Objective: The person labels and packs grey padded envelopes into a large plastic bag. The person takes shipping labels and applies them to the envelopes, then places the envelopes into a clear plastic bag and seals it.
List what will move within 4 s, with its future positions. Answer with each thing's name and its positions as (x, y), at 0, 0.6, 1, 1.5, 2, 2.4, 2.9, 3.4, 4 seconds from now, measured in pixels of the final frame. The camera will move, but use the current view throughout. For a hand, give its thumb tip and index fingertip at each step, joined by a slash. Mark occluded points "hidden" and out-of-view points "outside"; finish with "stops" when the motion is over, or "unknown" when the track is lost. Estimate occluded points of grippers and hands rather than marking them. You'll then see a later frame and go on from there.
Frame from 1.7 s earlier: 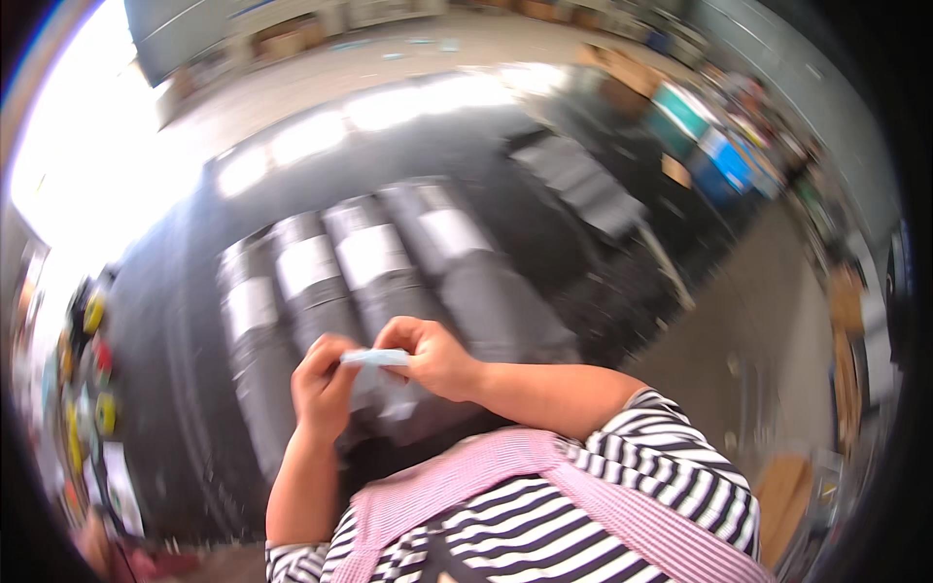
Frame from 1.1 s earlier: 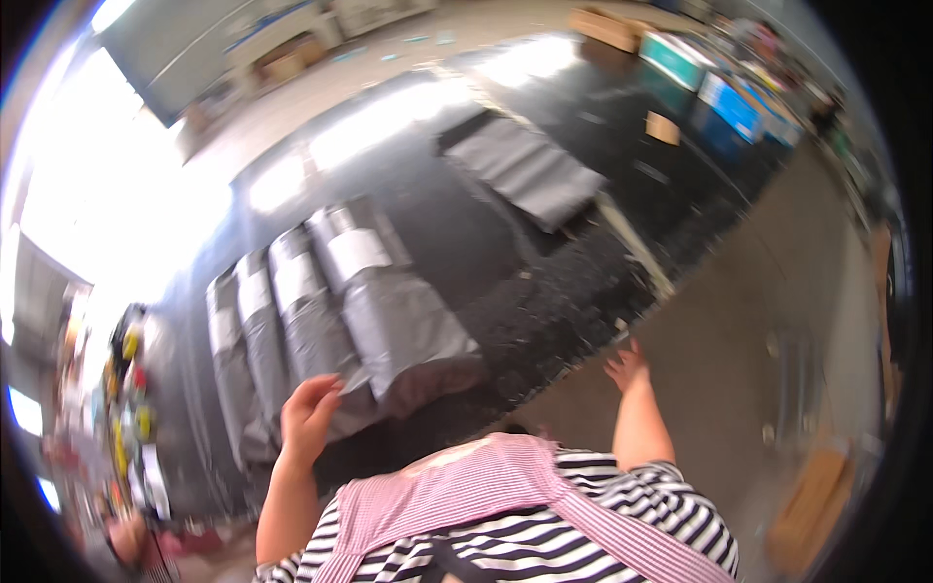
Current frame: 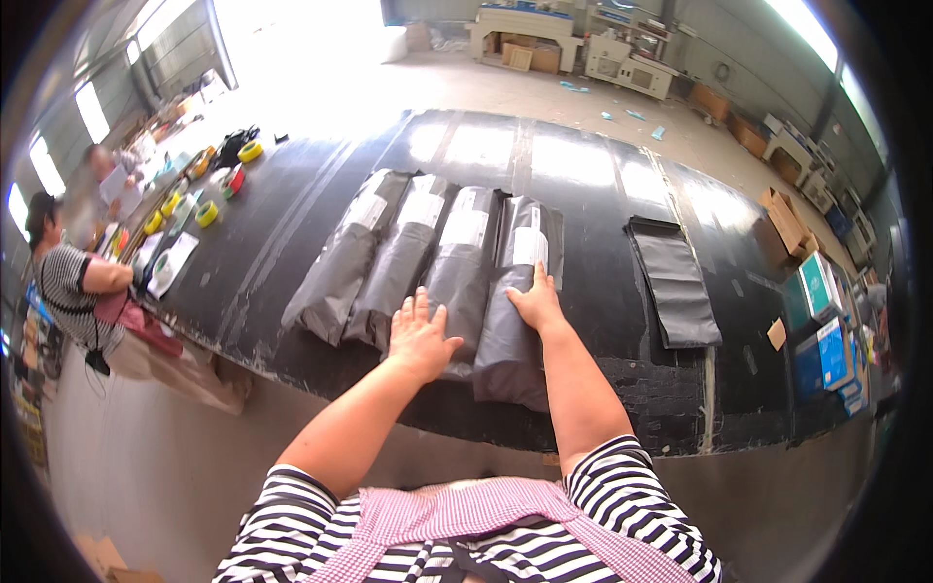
grey padded envelope with white label: (345, 255) (345, 255) (345, 255) (369, 277) (371, 284) (362, 331) stops
grey padded envelope with white label: (401, 259) (401, 259) (401, 259) (415, 280) (418, 284) (416, 261) stops
grey padded envelope with white label: (461, 274) (461, 274) (461, 274) (461, 291) (467, 300) (444, 295) stops
grey padded envelope with white label: (519, 303) (516, 300) (503, 297) (510, 299) (512, 308) (472, 316) stops
large clear plastic bag: hidden hidden hidden hidden hidden hidden (414, 381) (428, 353) (349, 470)
left hand: (454, 341)/(444, 302) (530, 283)/(503, 267) (493, 273)/(484, 249) (377, 334)/(343, 287) (387, 328)/(346, 286) (357, 470)/(358, 457) (457, 550)/(456, 542) (445, 548)/(445, 543) (407, 484)/(386, 472)
right hand: (501, 292)/(537, 262) (514, 292)/(545, 278) (501, 285)/(527, 270) (514, 302)/(531, 275) (541, 298)/(561, 277) (493, 508)/(490, 501) (447, 445)/(443, 438) (430, 372)/(435, 360) (371, 491)/(368, 475)

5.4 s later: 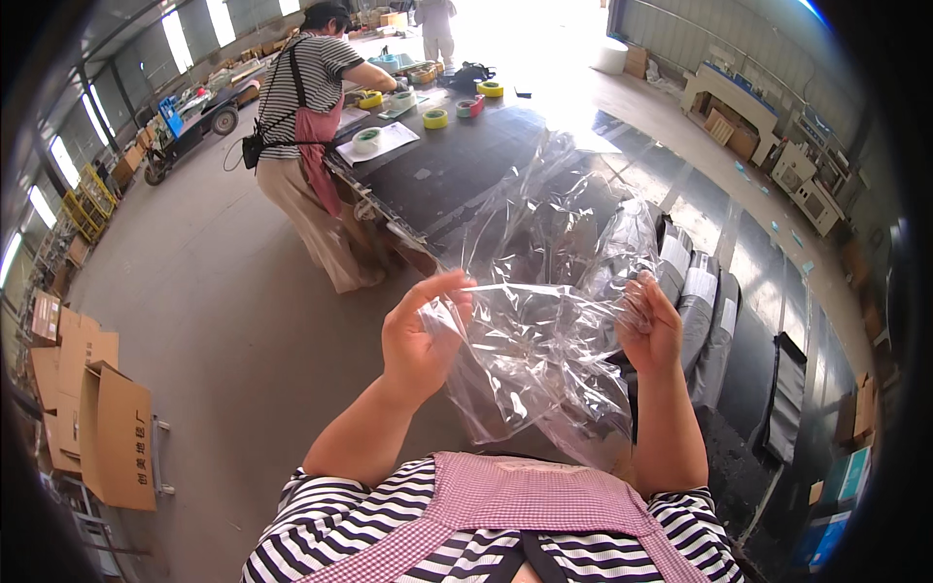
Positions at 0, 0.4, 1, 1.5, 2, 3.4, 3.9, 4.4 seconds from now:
grey padded envelope with white label: (620, 262) (620, 262) (620, 262) (620, 262) (620, 262) (651, 244) (557, 374) (574, 388)
large clear plastic bag: (539, 306) (518, 303) (524, 184) (580, 181) (531, 209) (510, 205) (513, 214) (522, 224)
left hand: (473, 314)/(454, 281) (445, 294)/(410, 303) (452, 32)/(454, 34) (532, 238)/(544, 231) (512, 223)/(519, 197) (465, 285)/(486, 268) (484, 295)/(508, 276) (473, 322)/(488, 297)
right hand: (652, 283)/(651, 286) (656, 292)/(651, 285) (649, 108)/(645, 105) (598, 225)/(603, 231) (603, 246)/(616, 242) (615, 373)/(637, 342) (540, 460)/(544, 438) (557, 482)/(549, 465)

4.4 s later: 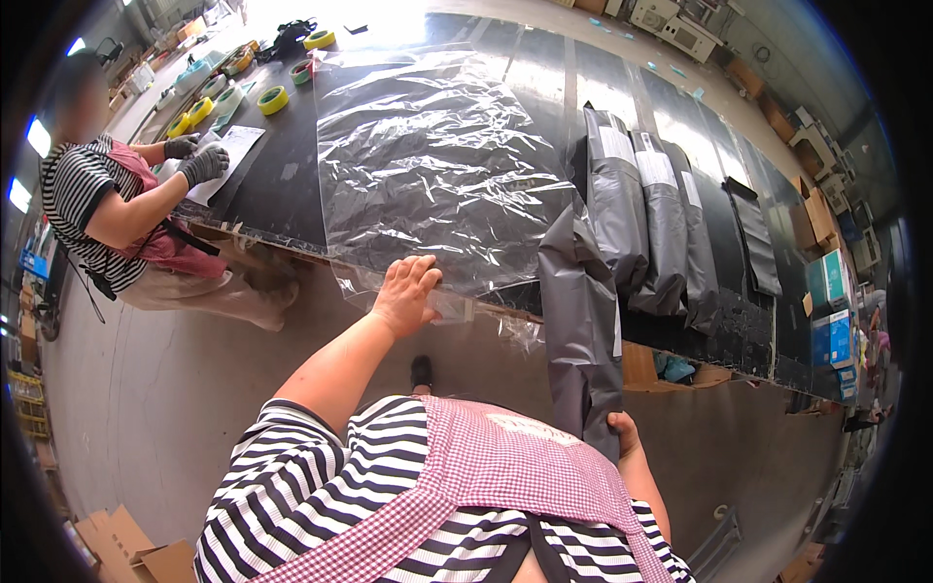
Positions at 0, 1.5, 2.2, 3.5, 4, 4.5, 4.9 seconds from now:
grey padded envelope with white label: (582, 328) (605, 308) (595, 309) (497, 310) (500, 282) (482, 292) (479, 256)
large clear plastic bag: (437, 175) (429, 164) (431, 175) (427, 145) (415, 140) (431, 155) (440, 137)
left hand: (433, 308)/(436, 274) (423, 263)/(417, 251) (398, 293)/(401, 291) (404, 167)/(400, 172) (442, 169)/(443, 173) (401, 289)/(359, 238) (415, 243)/(401, 250)
right hand: (610, 420)/(587, 404) (622, 410)/(599, 382) (618, 416)/(594, 385) (559, 403)/(540, 365) (544, 371)/(565, 309) (516, 375)/(526, 320) (512, 345)/(526, 288)

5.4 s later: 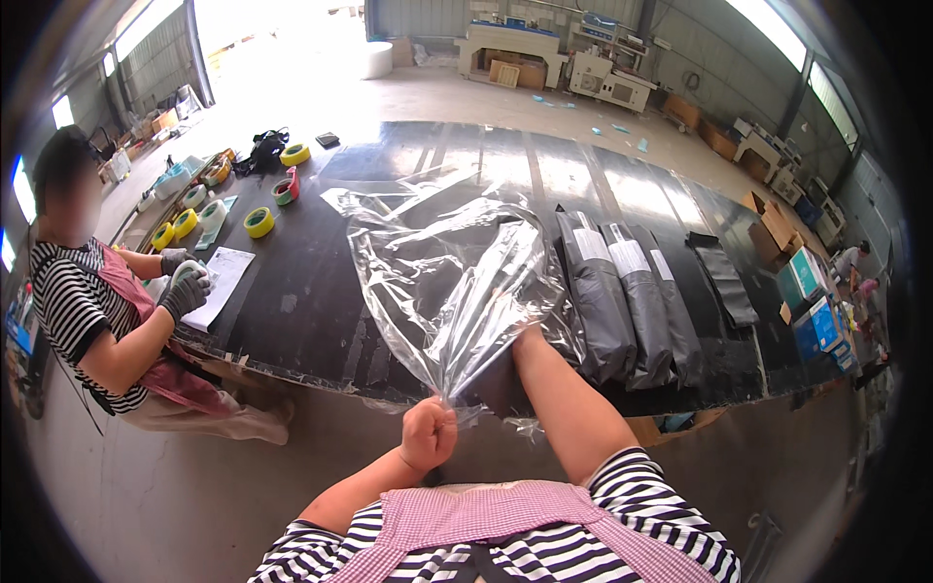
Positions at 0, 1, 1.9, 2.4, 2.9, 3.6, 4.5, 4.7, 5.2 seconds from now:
grey padded envelope with white label: (488, 299) (446, 227) (437, 241) stops
grey padded envelope with white label: (598, 296) (598, 296) (598, 296) (613, 291) (565, 321) (548, 327) (564, 368) (544, 336) (495, 275)
large clear plastic bag: (455, 277) (438, 246) (480, 262) (479, 269) (450, 262) (444, 266) (463, 263) (475, 255) (454, 237)
left hand: (451, 409)/(440, 419) (422, 417)/(420, 408) (442, 387)/(431, 339) (453, 328)/(444, 334) (416, 314)/(412, 326) (425, 315)/(422, 322) (481, 301)/(501, 285) (522, 334)/(549, 318) (478, 367)/(483, 323)
right hand: (483, 289)/(492, 283) (432, 241)/(437, 237) (605, 301)/(620, 290) (602, 304)/(618, 273) (557, 357)/(588, 306) (544, 363)/(580, 318) (575, 425)/(570, 372) (549, 312)/(538, 308) (470, 263)/(500, 255)

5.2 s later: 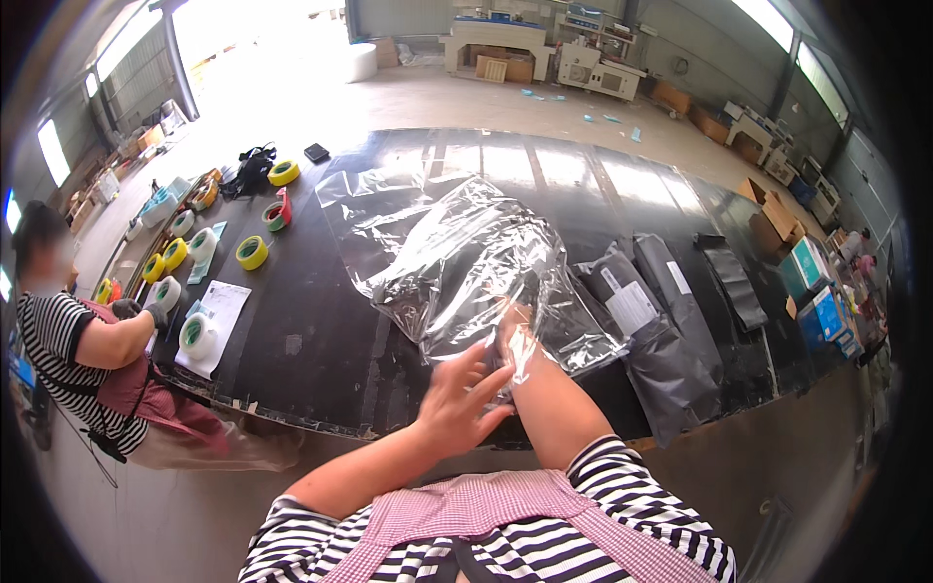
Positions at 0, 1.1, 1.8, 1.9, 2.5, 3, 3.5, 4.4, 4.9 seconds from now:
grey padded envelope with white label: (503, 299) (467, 258) (452, 268) stops
grey padded envelope with white label: (649, 338) (649, 338) (636, 339) (623, 335) (581, 450) (524, 390) (478, 377) (474, 322) (466, 293)
large clear plastic bag: (464, 274) (469, 272) (491, 301) (491, 301) (487, 313) (471, 303) (463, 316) (484, 303) (492, 308)
left hand: (499, 411)/(503, 370) (470, 471)/(459, 471) (467, 450)/(472, 389) (467, 425)/(487, 390) (505, 330)/(503, 339) (467, 414)/(478, 367) (422, 422)/(418, 422) (431, 456)/(432, 457) (426, 468)/(436, 449)
right hand: (476, 289)/(506, 276) (414, 288)/(444, 248) (636, 351)/(666, 303) (615, 356)/(646, 300) (639, 489)/(592, 440) (538, 330)/(519, 343) (481, 381)/(445, 394) (468, 333)/(468, 329) (688, 327)/(708, 306)

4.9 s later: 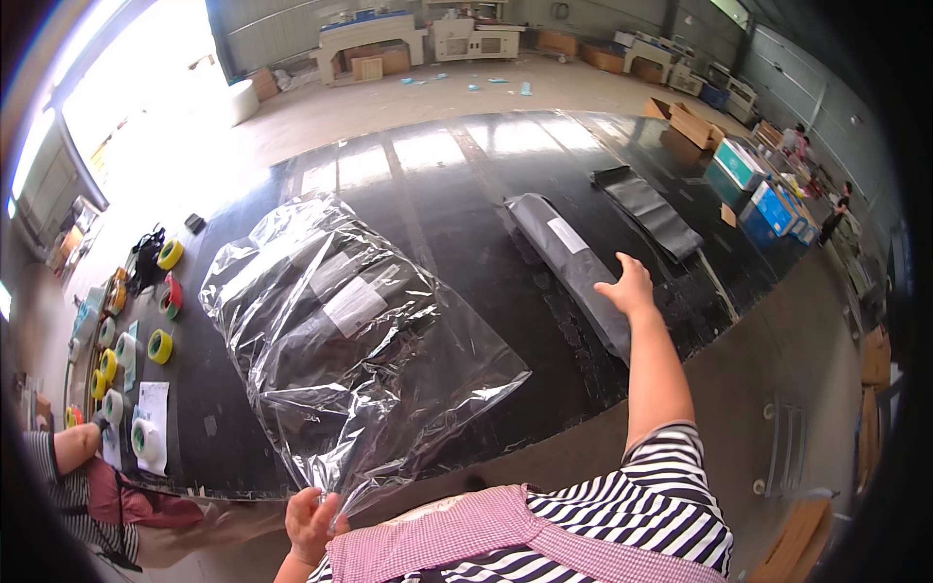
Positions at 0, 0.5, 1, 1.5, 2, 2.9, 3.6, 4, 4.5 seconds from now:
grey padded envelope with white label: (574, 270) (554, 313) (457, 501) (473, 451) (387, 443) (377, 360) (370, 371) stops
large clear plastic bag: (350, 343) (344, 360) (335, 360) (319, 375) (325, 362) (341, 359) (350, 357) (354, 352) (355, 350)
left hand: (339, 514)/(336, 497) (343, 484)/(346, 473) (301, 411)/(319, 420) (338, 453)/(340, 455) (337, 474)/(332, 475) (373, 500)/(367, 499) (368, 514)/(357, 512) (375, 519)/(357, 518) (374, 523)/(356, 521)
right hand: (599, 285)/(619, 255) (582, 346)/(571, 311) (566, 527)/(523, 472) (499, 473)/(490, 443) (385, 448)/(385, 446) (333, 388)/(367, 396) (458, 415)/(456, 372) (461, 434)/(453, 387) (447, 419)/(442, 373)

